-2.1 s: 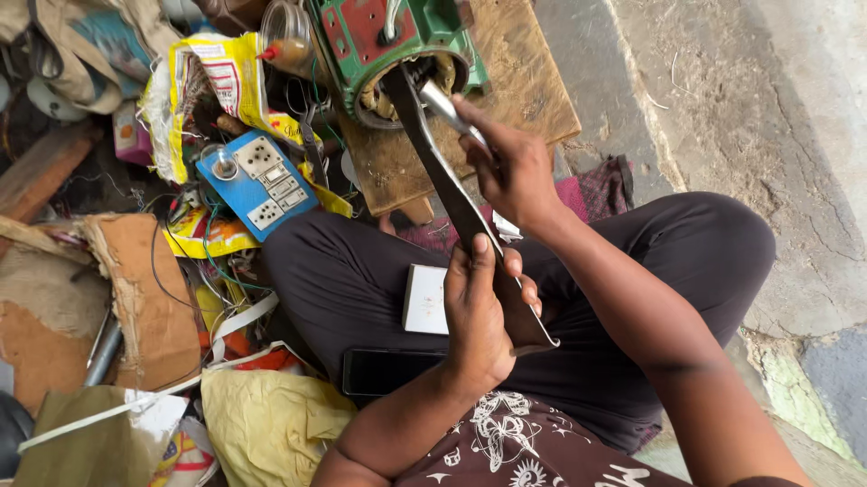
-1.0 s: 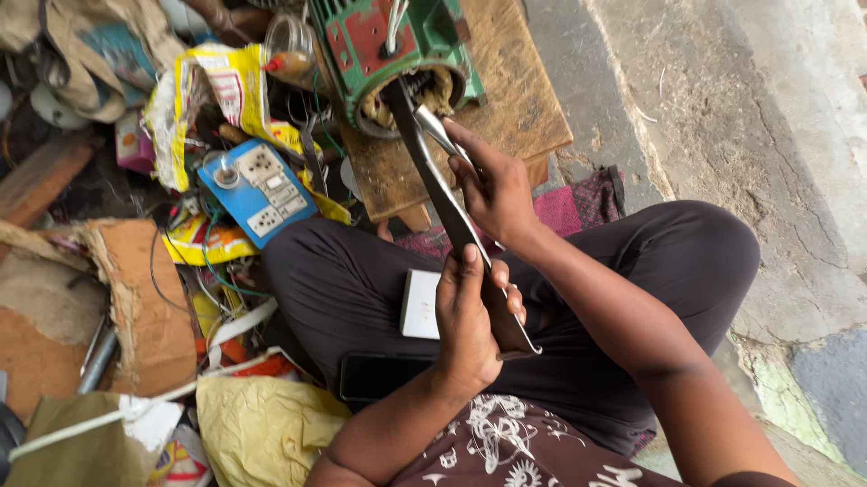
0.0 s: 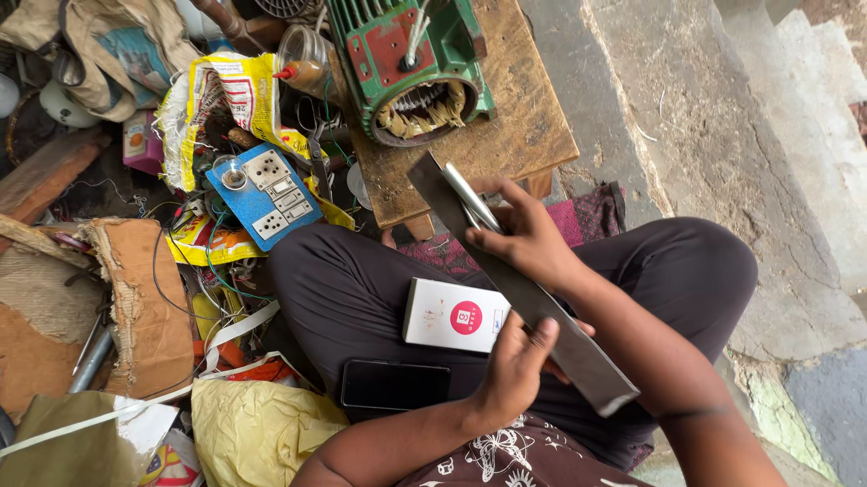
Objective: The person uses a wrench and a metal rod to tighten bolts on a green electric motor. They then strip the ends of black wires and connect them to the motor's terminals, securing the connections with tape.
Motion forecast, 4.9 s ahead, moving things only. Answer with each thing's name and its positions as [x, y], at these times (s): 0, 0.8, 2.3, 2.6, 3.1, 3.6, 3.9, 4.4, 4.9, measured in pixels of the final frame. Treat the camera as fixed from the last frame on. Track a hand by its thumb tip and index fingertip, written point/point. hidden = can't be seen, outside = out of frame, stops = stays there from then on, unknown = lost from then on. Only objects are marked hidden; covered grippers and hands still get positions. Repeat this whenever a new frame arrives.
green electric motor: [409, 65] [409, 65] [389, 39] [389, 40] [423, 36] [440, 125] [434, 66] [431, 53] [431, 53]
long flat dark metal strip: [522, 287] [551, 162] [465, 239] [465, 239] [465, 239] [465, 239] [465, 239] [465, 239] hidden
short shiny metal rod: [474, 200] [654, 84] hidden hidden hidden hidden [552, 189] stops
left hand: [546, 322]/[554, 306] [399, 140]/[342, 125] [380, 90]/[314, 27] [361, 82]/outside [387, 41]/outside [404, 114]/[436, 109] [381, 53]/[423, 37] [421, 150]/[414, 143] [417, 151]/[421, 147]
right hand: [467, 237]/[469, 190] [637, 70]/[638, 67] [570, 62]/[580, 49] outside outside [474, 177]/[526, 98] [466, 126]/[518, 44] [442, 138]/[455, 129] [431, 154]/[428, 149]

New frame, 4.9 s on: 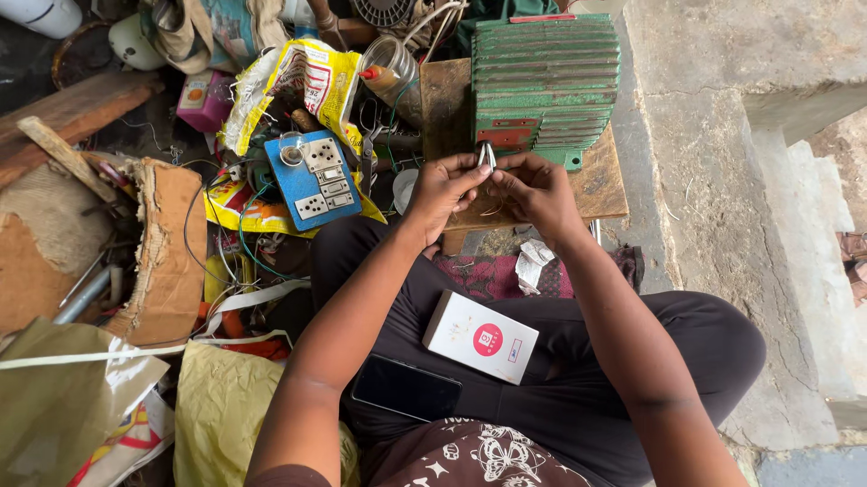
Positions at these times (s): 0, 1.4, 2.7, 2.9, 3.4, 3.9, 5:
left hand: [484, 173]/[486, 171] [490, 172]/[488, 171] [477, 202]/[475, 176] [481, 179]/[487, 174] [479, 171]/[483, 176] [476, 181]/[477, 184] [524, 182]/[525, 174]
right hand: [499, 178]/[496, 174] [520, 203]/[516, 202] [482, 173]/[482, 180] [492, 174]/[491, 181] [491, 180]/[491, 187] [522, 203]/[525, 209] [538, 197]/[552, 176]

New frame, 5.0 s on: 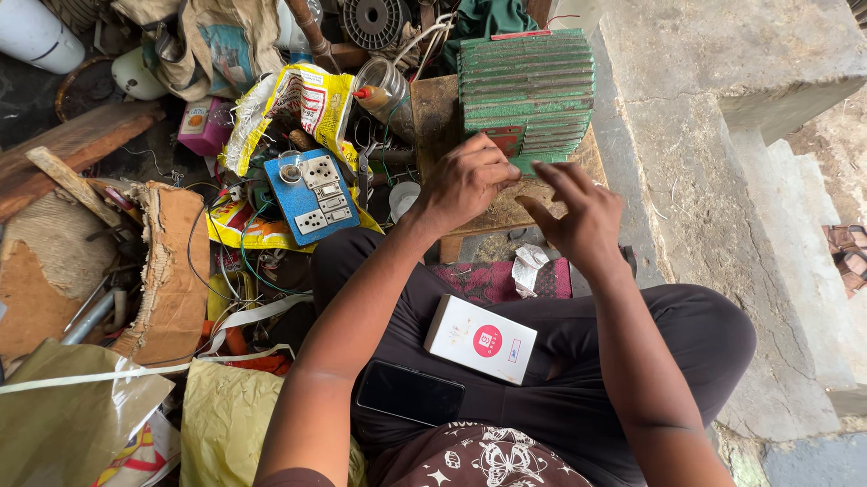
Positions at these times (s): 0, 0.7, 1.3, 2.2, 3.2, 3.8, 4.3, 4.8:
left hand: [513, 182]/[514, 174] [507, 175]/[511, 172] [510, 173]/[507, 164] [475, 256]/[473, 257] [475, 215]/[474, 214] [236, 276]/[224, 263] [224, 264]/[205, 263] [229, 271]/[209, 261]
right hand: [528, 196]/[540, 175] [539, 191]/[543, 172] [552, 179]/[552, 194] [474, 203]/[484, 201] [480, 220]/[482, 204] [244, 257]/[244, 251] [222, 252]/[222, 246] [202, 241]/[200, 235]

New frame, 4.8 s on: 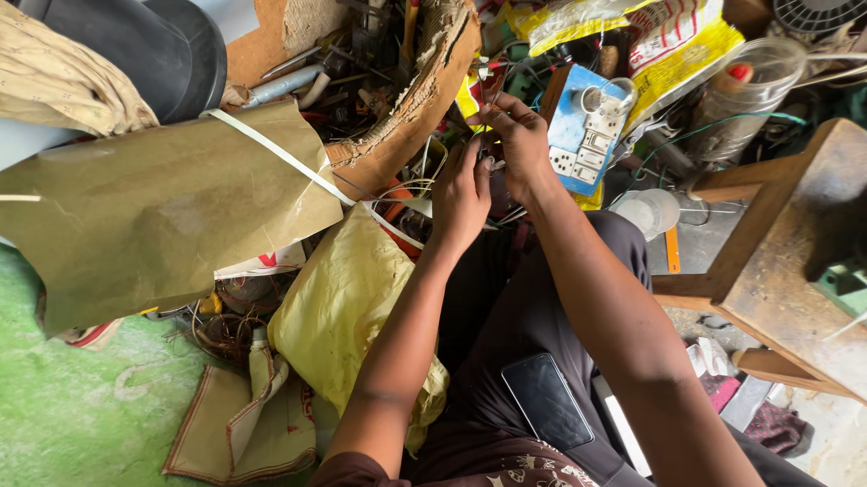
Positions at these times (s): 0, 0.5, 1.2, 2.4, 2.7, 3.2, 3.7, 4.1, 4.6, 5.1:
black twin wire with white plug: [484, 122] [573, 132] [657, 176] [720, 215] [709, 262] [725, 363] [708, 341] [742, 405] [743, 391] [705, 396]
white fabric strap: [420, 207] [420, 207] [420, 207] [482, 218] [504, 275] [568, 333] [529, 360] stops
left hand: [487, 161]/[479, 135] [556, 168]/[562, 160] [537, 256]/[536, 254] outside outside [401, 97]/[414, 18] [470, 73]/[452, 48] [530, 148]/[502, 125] [565, 172]/[546, 131] [575, 160]/[594, 132]
right hand: [490, 110]/[486, 99] [606, 71]/[587, 36] outside [781, 352]/[779, 336] outside/[855, 481] outside outside outside outside outside

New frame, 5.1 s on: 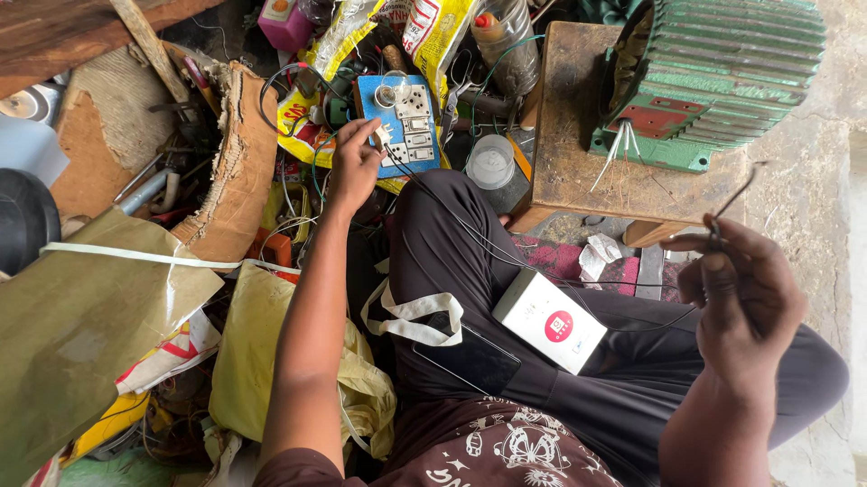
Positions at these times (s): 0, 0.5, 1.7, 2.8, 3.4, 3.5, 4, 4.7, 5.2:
black twin wire with white plug: [542, 275] [553, 260] [556, 257] [547, 257] [606, 264] [605, 265] [587, 285] [583, 273] [550, 272]
left hand: [380, 148]/[380, 120] [402, 156]/[392, 133] [412, 171]/[399, 150] [582, 294]/[594, 266] [614, 276]/[625, 260] [617, 274]/[628, 262] [550, 256]/[546, 250] [548, 269]/[548, 261] [510, 258]/[506, 259]
right hand: [713, 256]/[716, 232] [737, 256]/[745, 238] [711, 254]/[713, 245] [637, 267]/[638, 265] [636, 274]/[632, 272] [633, 273]/[631, 270] [715, 286]/[722, 273] [668, 272]/[674, 263] [662, 286]/[665, 272]

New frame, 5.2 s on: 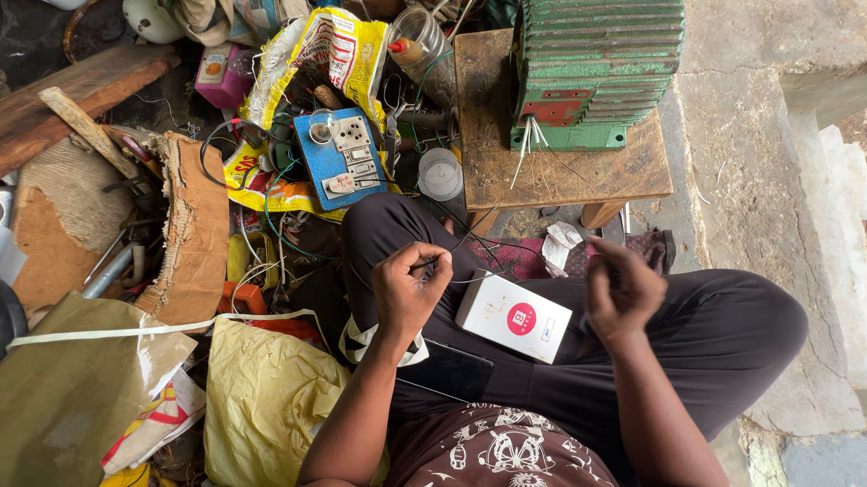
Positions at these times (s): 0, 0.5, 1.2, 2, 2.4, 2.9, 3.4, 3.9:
black twin wire with white plug: [490, 261] [493, 259] [492, 258] [492, 259] [492, 259] [491, 259] [492, 258] [485, 237]
left hand: [448, 256]/[445, 258] [451, 250]/[446, 251] [449, 255]/[444, 254] [450, 261]/[444, 259] [455, 259]/[448, 259] [452, 261]/[446, 259] [449, 264]/[443, 264] [459, 149]/[455, 147]
right hand: [600, 251]/[600, 237] [558, 236]/[561, 228] [547, 238]/[550, 235] [555, 240]/[556, 239] stops

